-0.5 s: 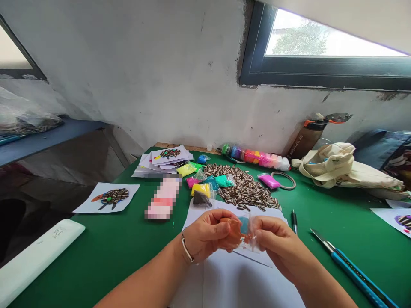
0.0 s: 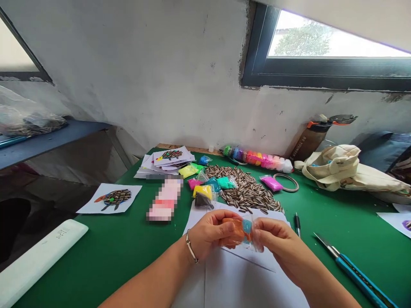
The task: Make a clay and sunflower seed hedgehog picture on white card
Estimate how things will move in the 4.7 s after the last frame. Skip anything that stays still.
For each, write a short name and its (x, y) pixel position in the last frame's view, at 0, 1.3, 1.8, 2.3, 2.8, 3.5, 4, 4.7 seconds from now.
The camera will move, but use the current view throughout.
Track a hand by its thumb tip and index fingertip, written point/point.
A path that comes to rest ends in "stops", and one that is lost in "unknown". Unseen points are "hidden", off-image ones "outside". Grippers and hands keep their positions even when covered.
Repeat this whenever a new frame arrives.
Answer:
small clear bag of orange clay: (243, 230) (237, 224) (235, 220) (237, 222) (236, 223) (239, 223) (235, 217) (232, 213)
left hand: (236, 226)/(240, 220) (236, 222)/(235, 217) (236, 218)/(235, 213) (239, 222)/(236, 218) (239, 220)/(235, 216) (241, 223)/(236, 216) (239, 220)/(234, 214) (234, 212)/(229, 209)
right hand: (251, 231)/(260, 247) (248, 229)/(234, 226) (238, 233)/(230, 216) (239, 229)/(236, 235) (238, 230)/(235, 234) (242, 232)/(255, 239) (244, 230)/(244, 227) (261, 207)/(259, 215)

